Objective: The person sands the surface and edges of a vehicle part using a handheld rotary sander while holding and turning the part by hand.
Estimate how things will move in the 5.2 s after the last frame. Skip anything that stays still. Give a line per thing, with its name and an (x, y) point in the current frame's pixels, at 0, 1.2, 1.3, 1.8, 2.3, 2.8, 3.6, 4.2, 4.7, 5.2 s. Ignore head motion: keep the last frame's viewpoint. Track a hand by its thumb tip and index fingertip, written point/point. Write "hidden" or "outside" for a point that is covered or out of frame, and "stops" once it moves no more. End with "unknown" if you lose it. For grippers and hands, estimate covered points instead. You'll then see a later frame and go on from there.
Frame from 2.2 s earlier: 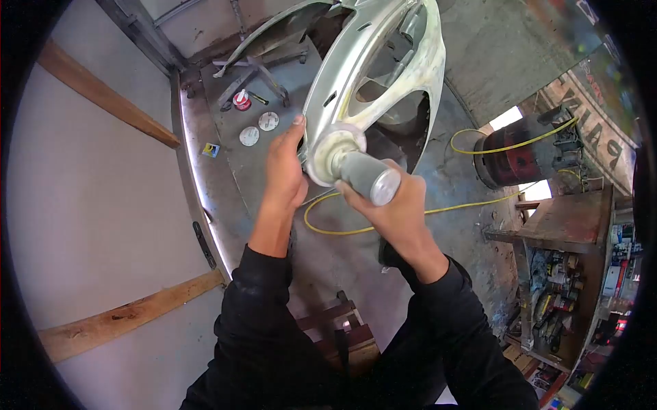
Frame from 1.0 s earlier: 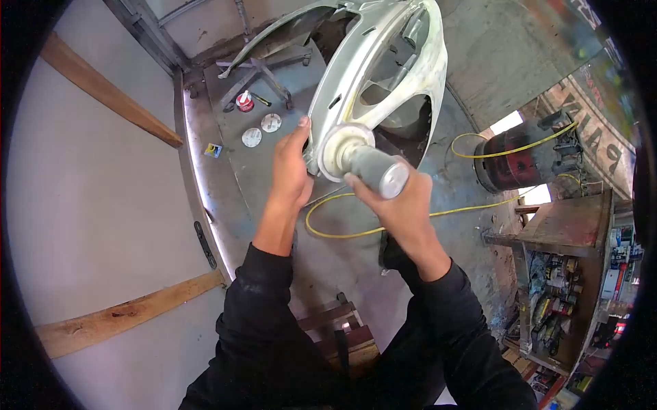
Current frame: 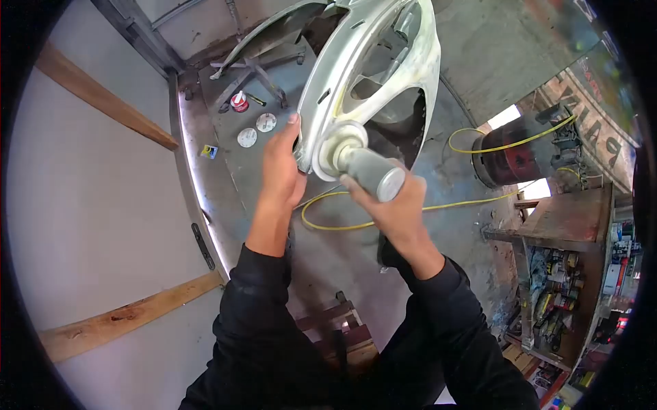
handheld rotary sander: (363, 165) (361, 163) (350, 173) (375, 146) (379, 137) (366, 148) (362, 154) (375, 146) (385, 139) (381, 143)
right hand: (344, 178)/(366, 163) (340, 180)/(363, 164) (330, 190)/(352, 172) (353, 159)/(370, 148) (358, 152)/(375, 138) (343, 165)/(363, 151) (343, 171)/(365, 158) (351, 162)/(373, 150) (364, 152)/(384, 141) (361, 156)/(381, 145)

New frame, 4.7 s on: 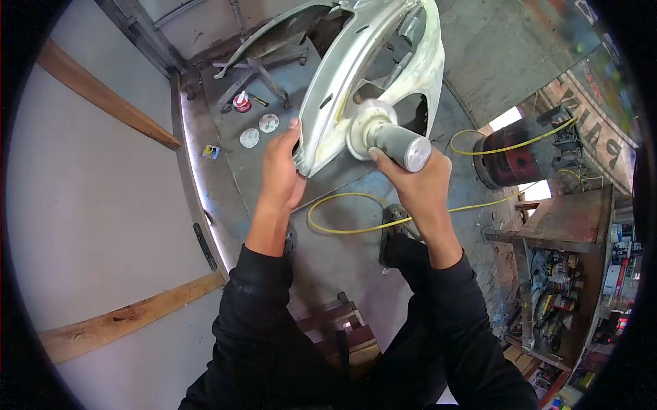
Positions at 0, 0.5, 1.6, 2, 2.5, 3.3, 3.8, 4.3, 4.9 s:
handheld rotary sander: (391, 140) (387, 144) (357, 161) (340, 174) (342, 174) (362, 154) (360, 155) (376, 158) (385, 161)
left hand: (292, 116)/(319, 115) (295, 116)/(321, 115) (291, 119)/(319, 119) (283, 119)/(314, 120) (272, 117)/(318, 121) (271, 115)/(321, 119) (280, 117)/(325, 120) (300, 115)/(308, 106) (345, 132)/(308, 115)
right hand: (371, 153)/(390, 143) (368, 157)/(387, 147) (335, 178)/(362, 165) (329, 196)/(349, 174) (331, 192)/(351, 171) (341, 174)/(367, 161) (339, 175)/(364, 159) (359, 172)/(376, 161) (370, 173)/(380, 163)

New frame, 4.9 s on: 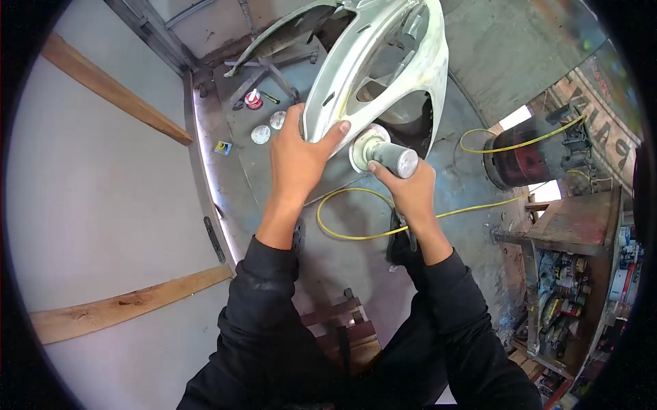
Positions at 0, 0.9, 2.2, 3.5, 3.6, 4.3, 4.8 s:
handheld rotary sander: (386, 155) (393, 155) (408, 145) (391, 143) (395, 140) (397, 140) (405, 144)
silver-white vehicle fairing panel: (368, 60) (373, 57) (376, 47) (391, 52) (391, 52) (387, 63) (383, 49)
left hand: (345, 125)/(311, 109) (348, 125)/(313, 97) (346, 137)/(319, 92) (362, 124)/(314, 101) (358, 132)/(319, 103) (352, 138)/(334, 100) (342, 125)/(328, 93)
right hand: (371, 165)/(382, 157) (378, 164)/(388, 156) (390, 153)/(400, 147) (371, 151)/(387, 145) (373, 147)/(386, 141) (378, 147)/(390, 141) (390, 151)/(396, 146)

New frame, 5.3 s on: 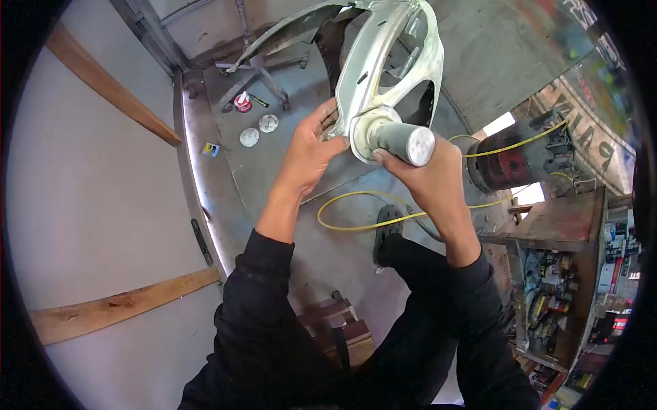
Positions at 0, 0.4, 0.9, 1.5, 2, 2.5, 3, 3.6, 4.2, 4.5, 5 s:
handheld rotary sander: (394, 138) (383, 124) (381, 120) (384, 100) (379, 100) (376, 122) (382, 128) (377, 122) stops
silver-white vehicle fairing panel: (380, 56) (373, 49) (371, 44) (371, 44) (368, 44) (363, 44) (355, 43) stops
left hand: (352, 139)/(347, 98) (334, 132)/(344, 98) (335, 131)/(346, 98) (337, 134)/(352, 102) (336, 133)/(348, 101) (336, 131)/(347, 97) (337, 129)/(343, 93) (372, 141)/(352, 98) stops
right hand: (376, 156)/(397, 138) (372, 146)/(399, 132) (375, 140)/(404, 126) (379, 117)/(411, 111) (373, 115)/(408, 109) (373, 140)/(407, 129) (381, 151)/(416, 136) (366, 144)/(412, 135) (364, 145)/(407, 136) (367, 146)/(410, 135) (361, 144)/(409, 136)

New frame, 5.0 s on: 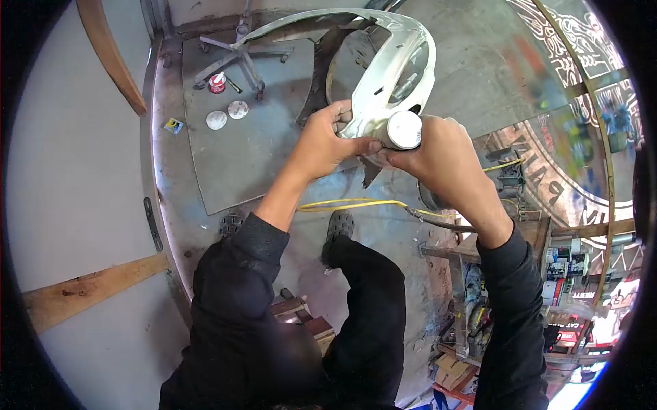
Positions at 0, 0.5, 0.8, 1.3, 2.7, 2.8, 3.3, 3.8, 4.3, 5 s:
handheld rotary sander: (392, 133) (393, 134) (394, 137) (392, 129) (394, 130) (394, 129) (395, 146) (408, 136) (398, 138) (393, 125)
left hand: (381, 144)/(367, 108) (380, 149)/(365, 106) (382, 153)/(366, 105) (379, 144)/(358, 107) (378, 147)/(360, 107) (377, 146)/(358, 105) (371, 153)/(359, 105) (357, 125)/(351, 101) (366, 112)/(362, 108) (379, 154)/(362, 108)
right hand: (379, 149)/(414, 150) (378, 151)/(413, 150) (379, 154)/(410, 153) (379, 149)/(414, 148) (380, 147)/(413, 145) (378, 149)/(412, 145) (381, 164)/(407, 155) (398, 148)/(414, 144) (394, 158)/(412, 145) (388, 150)/(421, 140)

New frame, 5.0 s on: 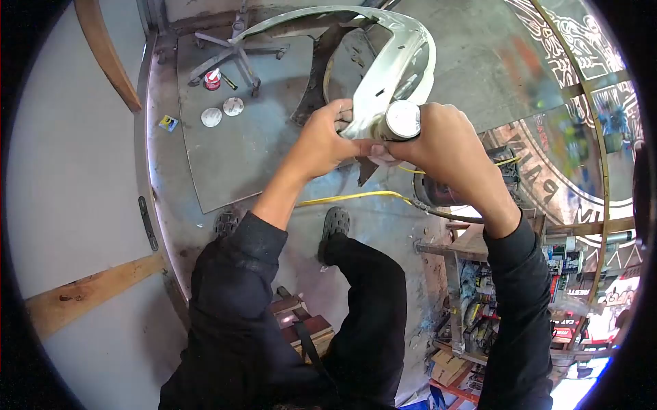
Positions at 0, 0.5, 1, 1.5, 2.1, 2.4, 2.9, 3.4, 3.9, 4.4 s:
handheld rotary sander: (395, 124) (399, 128) (400, 129) (400, 128) (400, 129) (413, 126) (416, 139) (412, 136) (394, 129) (387, 141)
left hand: (380, 153)/(363, 106) (386, 156)/(367, 107) (387, 156)/(369, 108) (388, 156)/(370, 109) (387, 157)/(371, 109) (376, 141)/(364, 106) (368, 129)/(354, 109) (350, 105)/(351, 109) stops
right hand: (390, 149)/(423, 139) (394, 151)/(422, 139) (395, 152)/(424, 139) (396, 151)/(427, 142) (395, 152)/(421, 137) (409, 145)/(435, 142) (410, 155)/(432, 151) (403, 153)/(425, 147) (393, 151)/(412, 140) (389, 158)/(408, 142)

